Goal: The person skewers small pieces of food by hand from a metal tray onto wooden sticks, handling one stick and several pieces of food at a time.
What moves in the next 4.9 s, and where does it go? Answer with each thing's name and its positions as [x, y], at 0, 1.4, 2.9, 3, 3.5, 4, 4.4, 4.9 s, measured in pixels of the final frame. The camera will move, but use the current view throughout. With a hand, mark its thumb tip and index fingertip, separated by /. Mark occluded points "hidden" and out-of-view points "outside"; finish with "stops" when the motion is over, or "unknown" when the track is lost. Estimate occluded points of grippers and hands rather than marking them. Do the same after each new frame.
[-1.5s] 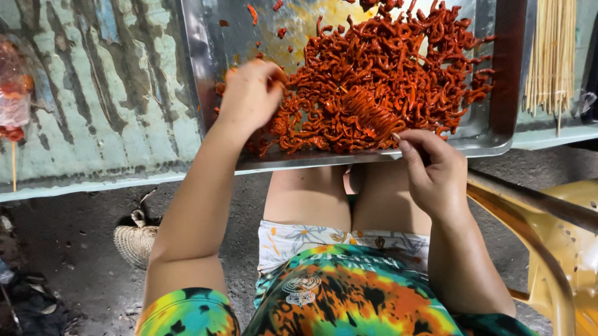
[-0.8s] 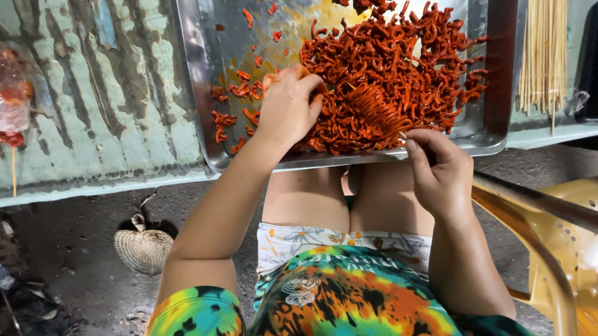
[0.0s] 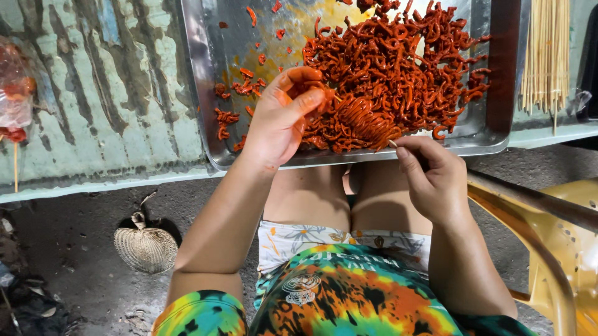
wooden skewer loaded with red food: [362, 119] [357, 116] [354, 115] [350, 114] [348, 116] [348, 117] [350, 114] [342, 102]
left hand: [316, 94]/[316, 76] [312, 88]/[315, 79] [296, 87]/[305, 78] [298, 87]/[307, 75] [307, 95]/[303, 74] [313, 98]/[312, 83] [319, 94]/[318, 74] [347, 115]/[345, 99]
right hand: [400, 149]/[398, 143] [395, 148]/[395, 141] [390, 148]/[390, 141] [387, 150]/[387, 144] [386, 150]/[386, 142] [386, 150]/[386, 143] [382, 147]/[383, 140] [372, 150]/[371, 141]

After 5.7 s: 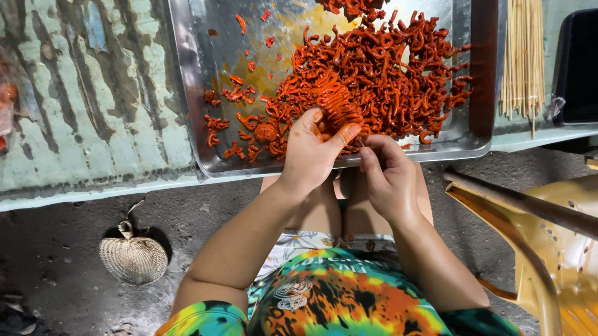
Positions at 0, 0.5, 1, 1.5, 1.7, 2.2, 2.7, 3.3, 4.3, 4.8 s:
wooden skewer loaded with red food: [336, 103] [339, 96] outside outside stops
thin wooden skewer: hidden hidden hidden hidden hidden hidden [535, 83] [548, 114] [452, 103] [448, 108]
left hand: [353, 129]/[349, 118] [350, 119]/[345, 101] outside outside [313, 68]/[312, 47] [304, 130]/[301, 115] [306, 135]/[302, 119] [309, 132]/[306, 118] [311, 130]/[308, 116] [312, 110]/[311, 99]
right hand: [357, 142]/[357, 133] [357, 144]/[358, 132] [406, 203]/[396, 189] [416, 203]/[415, 190] [430, 193]/[420, 184] [429, 145]/[442, 104] [526, 124]/[558, 92] [556, 161]/[551, 149] [406, 139]/[389, 158] [436, 162]/[424, 131]

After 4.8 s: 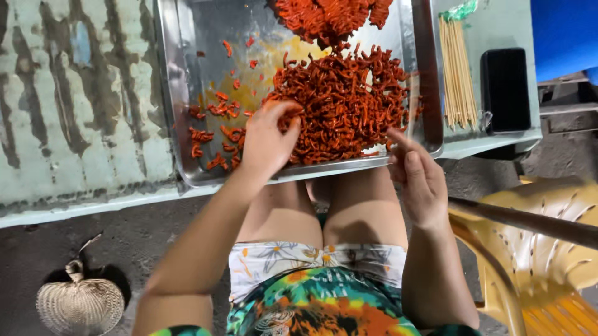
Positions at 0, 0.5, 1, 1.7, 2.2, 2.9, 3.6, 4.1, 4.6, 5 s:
thin wooden skewer: [413, 107] [396, 108] [347, 111] [410, 55] [427, 49] [395, 61] [383, 66] [337, 73] [378, 74] [432, 80]
pile of red marinated food strips: [338, 105] [338, 105] [338, 105] [344, 98] [347, 92] [372, 71] stops
left hand: [297, 117]/[296, 107] [319, 78]/[314, 74] [315, 86]/[314, 76] [336, 104]/[327, 63] [345, 78]/[343, 56] [277, 120]/[288, 110] [323, 77]/[318, 71] [292, 79]/[291, 70] [317, 93]/[322, 83] [329, 107]/[330, 100]
right hand: [409, 152]/[395, 128] [405, 149]/[402, 127] [388, 156]/[379, 128] [401, 111]/[411, 77] [415, 109]/[420, 85] [401, 109]/[398, 91] [398, 113]/[393, 97] [366, 124]/[360, 105] [399, 124]/[394, 108] [419, 119]/[415, 111]

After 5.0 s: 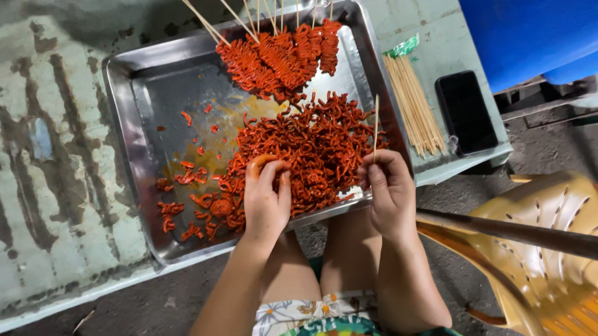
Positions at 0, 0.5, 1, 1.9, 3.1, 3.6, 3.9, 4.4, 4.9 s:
thin wooden skewer: [377, 129] [311, 127] [299, 152] [300, 160] [306, 155] [299, 163] stops
curly red food strip: [283, 168] [265, 143] [266, 147] [271, 149] [282, 151] [269, 158] stops
left hand: [286, 168]/[286, 161] [267, 153]/[266, 144] [258, 144]/[253, 130] [268, 148]/[263, 137] [258, 157]/[256, 143] [255, 148]/[248, 137] [257, 149]/[247, 140] [260, 149]/[251, 141] [261, 156]/[259, 146]
right hand: [373, 166]/[368, 159] [338, 165]/[330, 155] [344, 173]/[332, 156] [342, 177]/[331, 163] [349, 176]/[337, 161] [346, 182]/[330, 167] [346, 181]/[332, 166] [343, 180]/[331, 166] [341, 178]/[330, 166]

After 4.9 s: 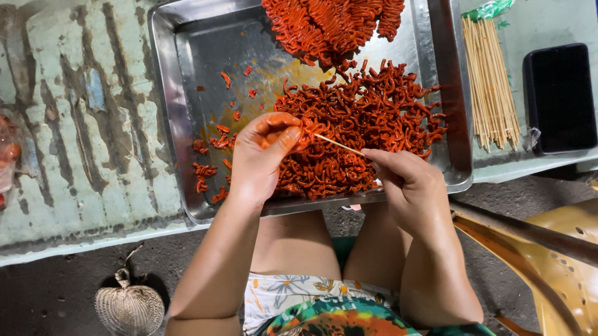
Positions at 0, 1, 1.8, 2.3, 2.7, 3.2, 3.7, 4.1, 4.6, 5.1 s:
thin wooden skewer: [335, 143] [320, 148] [342, 129] [344, 130] [345, 127] [355, 121] [410, 101] [429, 101] [428, 102] [427, 107]
curly red food strip: [305, 133] [342, 162] [359, 144] [362, 144] [364, 144] [372, 139] [422, 125] [437, 119] [435, 124] [436, 128]
left hand: [295, 132]/[294, 121] [334, 160]/[334, 143] [329, 173]/[325, 161] [313, 160]/[312, 152] [306, 154]/[303, 145] [313, 162]/[308, 147] [350, 155]/[347, 113] [375, 162]/[397, 116] [356, 137]/[348, 105] [341, 169]/[330, 129]
right hand: [378, 168]/[368, 153] [356, 170]/[356, 161] [375, 159]/[372, 150] [377, 160]/[374, 151] [377, 159]/[375, 150] [385, 155]/[384, 145] [426, 143]/[424, 133] [436, 143]/[435, 133] [438, 147]/[436, 137] [438, 153]/[436, 142]

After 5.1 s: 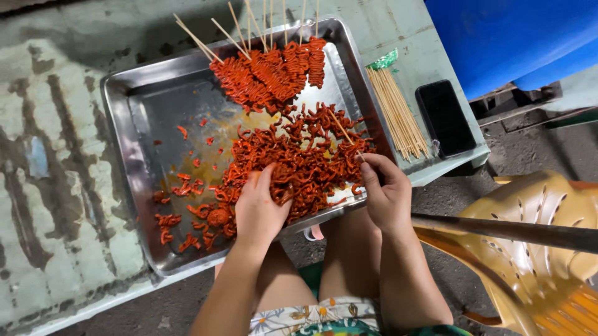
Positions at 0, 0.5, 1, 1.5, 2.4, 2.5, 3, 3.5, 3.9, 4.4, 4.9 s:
thin wooden skewer: [345, 133] [362, 142] [371, 147] [362, 147] [349, 137] [332, 126] [319, 110] [322, 109] [313, 121] [320, 141] [300, 169]
pile of red marinated food strips: [288, 168] [294, 162] [288, 163] [288, 163] [284, 168] [285, 170] [263, 177] [275, 163] stops
curly red food strip: [356, 148] [372, 155] [380, 160] [371, 161] [355, 149] [340, 146] [325, 125] [328, 122] [320, 135] [332, 155] [316, 176]
small red food strip: hidden hidden hidden hidden hidden hidden hidden hidden [246, 164] [257, 142] [249, 155]
left hand: [290, 200]/[272, 166] [278, 179]/[265, 154] [281, 200]/[275, 168] [274, 197]/[276, 187] [258, 161]/[225, 135] [275, 159]/[255, 132] [249, 136]/[241, 120] [238, 192]/[245, 173] [249, 167]/[246, 156] [260, 148]/[257, 141] [235, 156]/[238, 145]
right hand: [363, 167]/[359, 159] [377, 175]/[373, 167] [383, 174]/[381, 164] [377, 176]/[373, 168] [358, 164]/[349, 153] [342, 159]/[333, 148] [333, 148]/[328, 138] [335, 147]/[327, 141] [326, 156]/[318, 149] [345, 176]/[338, 161] [342, 194]/[330, 178]

